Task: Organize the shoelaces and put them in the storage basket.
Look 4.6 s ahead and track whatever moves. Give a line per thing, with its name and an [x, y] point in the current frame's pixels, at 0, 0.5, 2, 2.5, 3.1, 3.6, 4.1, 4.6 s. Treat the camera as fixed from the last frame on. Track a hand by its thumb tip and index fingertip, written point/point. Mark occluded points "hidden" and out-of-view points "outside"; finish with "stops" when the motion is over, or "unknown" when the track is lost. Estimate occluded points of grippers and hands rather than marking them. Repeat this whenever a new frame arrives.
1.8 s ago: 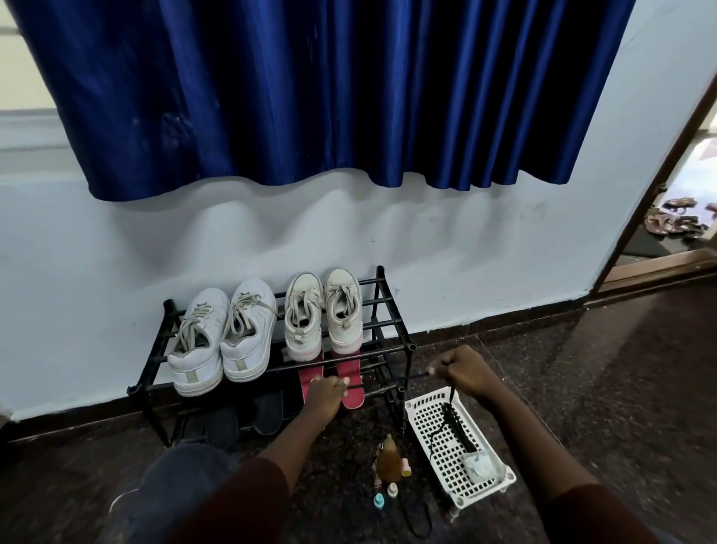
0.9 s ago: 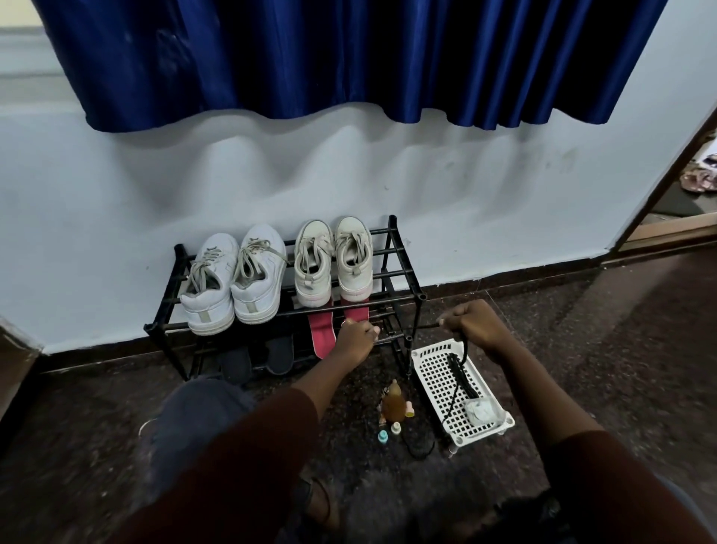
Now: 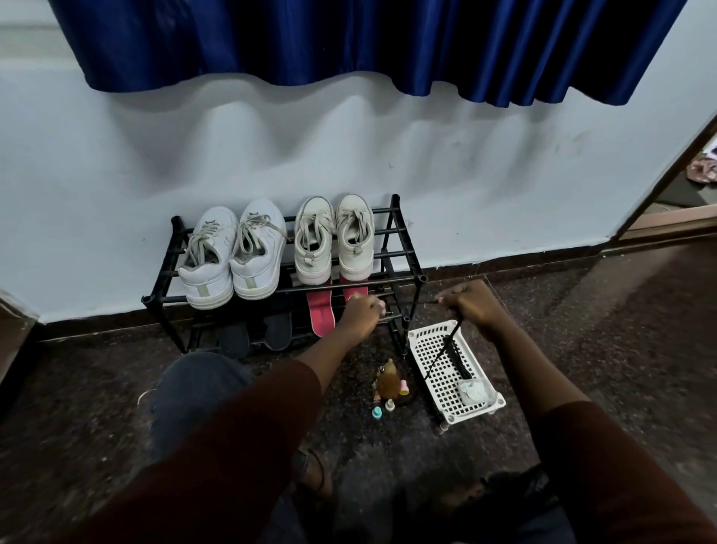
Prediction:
black shoelace: [453, 328] [441, 326] [462, 336] [431, 326] [423, 311] [416, 333] [411, 302] [414, 313]
left hand: [378, 305]/[382, 317] [416, 296]/[419, 305] [370, 303]/[369, 304] [411, 298]/[409, 311] [363, 305]/[366, 303] [407, 300]/[410, 311] [384, 300]/[391, 306] [408, 274]/[411, 274]
right hand: [445, 306]/[441, 310] [422, 299]/[417, 301] [446, 308]/[442, 311] [423, 305]/[417, 305] [447, 310]/[441, 312] [436, 305]/[430, 305] [451, 303]/[431, 300] [420, 292]/[416, 280]

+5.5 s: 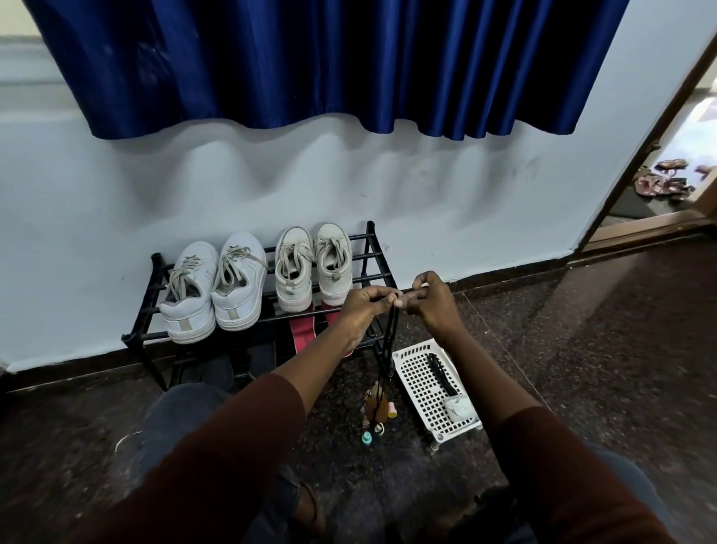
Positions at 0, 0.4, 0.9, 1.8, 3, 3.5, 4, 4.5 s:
black shoelace: [389, 342] [392, 341] [418, 343] [415, 349] [418, 338] [404, 337] [384, 322] [386, 341]
left hand: [393, 301]/[397, 297] [395, 285]/[400, 285] [338, 280]/[347, 280] [376, 304]/[375, 322] [364, 312]/[361, 325] [378, 308]/[386, 318] [361, 315]/[357, 333] [377, 310]/[382, 326]
right hand: [397, 306]/[414, 290] [396, 297]/[399, 296] [400, 318]/[396, 321] [402, 319]/[398, 320] [403, 329]/[399, 333] [392, 327]/[392, 331] [403, 328]/[400, 330] [386, 320]/[386, 325]

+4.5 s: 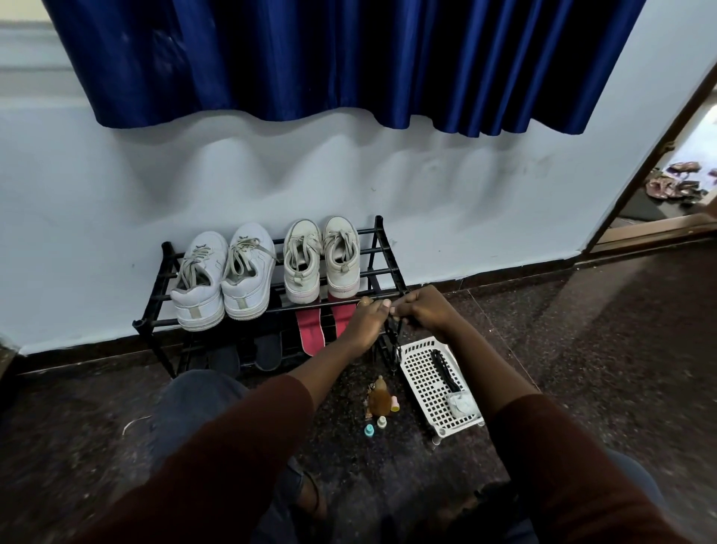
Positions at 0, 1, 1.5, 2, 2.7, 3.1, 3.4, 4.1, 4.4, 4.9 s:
black shoelace: [393, 334] [385, 329] [388, 340] [386, 308] [384, 326] [369, 328] [369, 338] [392, 354] [408, 350] [435, 366]
left hand: [385, 303]/[389, 320] [375, 292]/[382, 285] [385, 296]/[390, 289] [388, 280]/[391, 276] [334, 284]/[341, 278] [312, 285]/[322, 283] [341, 285]/[353, 287] [390, 326]/[394, 326] [406, 344]/[412, 341] [432, 357]/[434, 362]
right hand: [394, 313]/[394, 318] [390, 296]/[389, 300] [398, 295]/[402, 288] [393, 279]/[388, 281] [397, 334]/[391, 340] [414, 336]/[406, 343] [397, 311]/[391, 309] [399, 326]/[417, 306] [400, 350]/[402, 358] [444, 382]/[442, 380]

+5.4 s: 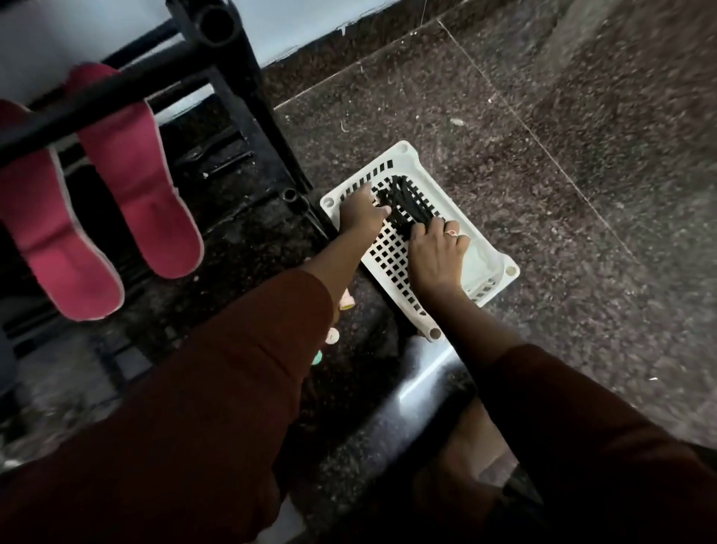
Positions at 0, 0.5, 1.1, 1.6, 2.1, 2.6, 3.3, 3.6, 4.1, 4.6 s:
small teal-capped bottle: [316, 358] [316, 358] [361, 310] [417, 270] stops
small cream-capped bottle: [332, 335] [353, 321] [383, 301] [432, 301] stops
small pink-capped bottle: [346, 299] [346, 299] [346, 299] [346, 299] [346, 299] [372, 295] [412, 289] stops
brown pom-pom doll keychain: [317, 293] [317, 293] [317, 293] [317, 293] [317, 293] [317, 293] [317, 293] [317, 293] [318, 300] [334, 306]
small orange charm keychain: [303, 323] [303, 323] [303, 323] [303, 323] hidden hidden hidden hidden [293, 310] [298, 302]
left hand: [388, 209]/[371, 189] [309, 353]/[304, 342] [363, 315]/[357, 296] [413, 275]/[414, 239] [339, 300]/[342, 278] [315, 311]/[316, 294] [336, 311]/[337, 292] [322, 321]/[321, 307] [295, 319]/[281, 309] [303, 323]/[294, 314]
right hand: [426, 239]/[422, 233] [327, 350]/[318, 325] [386, 312]/[389, 300] [444, 305]/[444, 298] [368, 318]/[373, 319] [340, 293]/[344, 287] [419, 291]/[425, 287] [419, 287]/[428, 280] [301, 269]/[317, 261] [315, 308]/[332, 293]

